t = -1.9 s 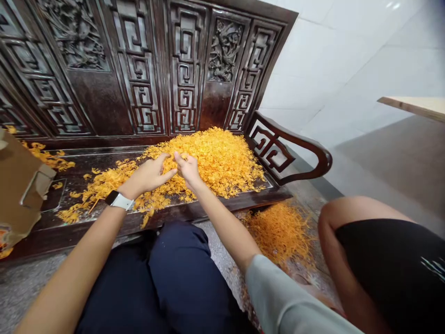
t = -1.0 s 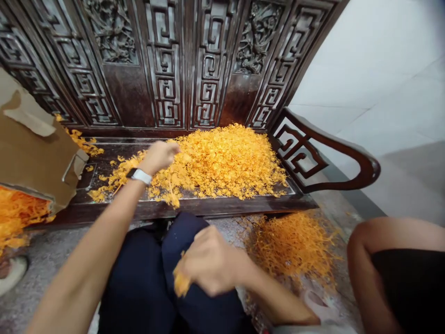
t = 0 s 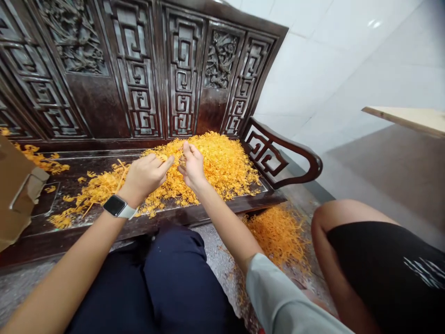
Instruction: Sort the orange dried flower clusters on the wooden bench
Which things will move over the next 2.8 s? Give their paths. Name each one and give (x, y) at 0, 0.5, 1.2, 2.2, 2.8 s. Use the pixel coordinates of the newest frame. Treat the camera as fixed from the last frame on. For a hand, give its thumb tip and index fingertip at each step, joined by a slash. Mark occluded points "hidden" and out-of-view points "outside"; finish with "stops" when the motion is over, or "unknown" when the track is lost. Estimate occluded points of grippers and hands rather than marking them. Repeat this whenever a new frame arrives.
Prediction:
orange flower sprig: (175, 164) (154, 154) (162, 147) (148, 111) (188, 184)
left hand: (162, 163)/(170, 161) (155, 157)/(159, 161) (165, 156)/(157, 170) (150, 121)/(152, 133) (195, 171)/(185, 176)
right hand: (188, 135)/(182, 149) (164, 271)/(160, 289) (169, 160)/(167, 161) (189, 178)/(182, 187) (196, 172)/(205, 181)

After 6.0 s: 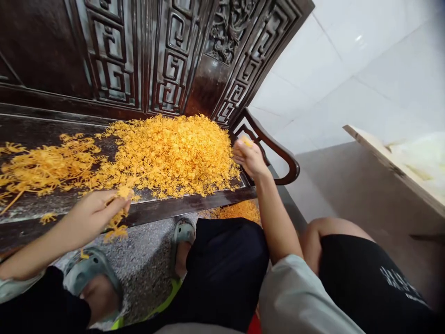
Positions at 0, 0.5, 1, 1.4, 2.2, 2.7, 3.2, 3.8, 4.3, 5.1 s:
small orange flower cluster: hidden hidden (167, 177) (158, 183) (161, 171) (145, 191) (146, 181) (134, 182) hidden hidden
left hand: (121, 197)/(108, 215) (117, 153)/(86, 126) (170, 175)/(163, 181) (158, 186)/(146, 189) (163, 170)/(160, 182) (151, 174)/(148, 185) (151, 164)/(148, 175) (137, 173)/(129, 171) (131, 156)/(131, 160) (117, 163)/(118, 157)
right hand: (243, 138)/(247, 148) (183, 164)/(183, 159) (165, 179)/(175, 186) (184, 152)/(196, 169) (187, 139)/(188, 145) (213, 126)/(221, 121) (143, 189)/(151, 182) (146, 231)/(145, 239) (213, 127)/(204, 138) (225, 149)/(221, 171)

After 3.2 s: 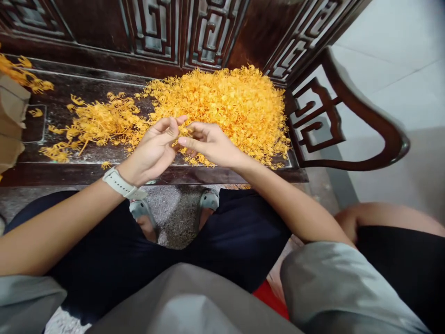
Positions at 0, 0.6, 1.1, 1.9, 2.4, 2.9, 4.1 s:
small orange flower cluster: (179, 137) (168, 142) hidden hidden hidden hidden hidden
long curved orange flower stem: hidden hidden hidden hidden (151, 78) (140, 45) (182, 123)
left hand: (186, 119)/(181, 133) (170, 133)/(163, 129) (165, 111)/(166, 116) (153, 121)/(154, 116) (143, 90)/(143, 92) (126, 60)/(116, 64) (165, 102)/(163, 116)
right hand: (176, 142)/(185, 140) (177, 186)/(176, 195) (272, 72)/(253, 93) (290, 99)/(270, 137) (218, 137)/(221, 138) (204, 133)/(206, 139) (194, 137)/(203, 134)

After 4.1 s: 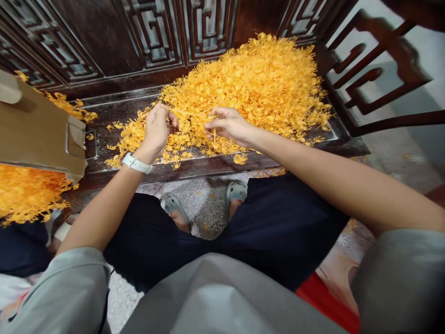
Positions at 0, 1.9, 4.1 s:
long curved orange flower stem: (189, 115) hidden (174, 100)
right hand: (202, 126)/(212, 121) outside/(312, 11) (284, 19)/(272, 41)

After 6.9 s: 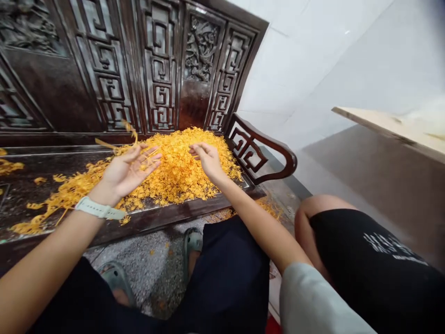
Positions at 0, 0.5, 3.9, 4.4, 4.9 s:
long curved orange flower stem: (129, 141) (156, 138) hidden hidden hidden
left hand: (142, 149)/(146, 149) (156, 140)/(165, 152) unknown
right hand: (191, 145)/(189, 148) (166, 172)/(165, 170) (186, 267)/(189, 268) unknown

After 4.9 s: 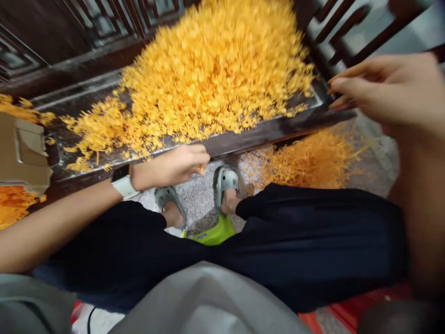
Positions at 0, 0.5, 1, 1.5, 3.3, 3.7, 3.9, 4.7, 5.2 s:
small orange floret: (202, 170) (122, 27) hidden hidden hidden hidden hidden hidden hidden
bushy orange flower cluster: hidden hidden hidden (81, 111) (59, 93) (85, 88) (74, 65) (47, 13) (152, 65)
left hand: (196, 170)/(196, 177) (121, 25)/(126, 23) (91, 136)/(95, 131) (84, 138)/(67, 119) (68, 86)/(47, 73) (101, 108)/(91, 97) (85, 114)/(74, 99) (70, 38)/(73, 32) (137, 81)/(139, 74)
right hand: (336, 79)/(327, 84) outside/(236, 16) (121, 124)/(129, 119) (62, 94)/(77, 104) (83, 109)/(80, 106) (59, 52)/(81, 70) (64, 19)/(84, 49) (64, 12)/(94, 32) (155, 41)/(204, 58)

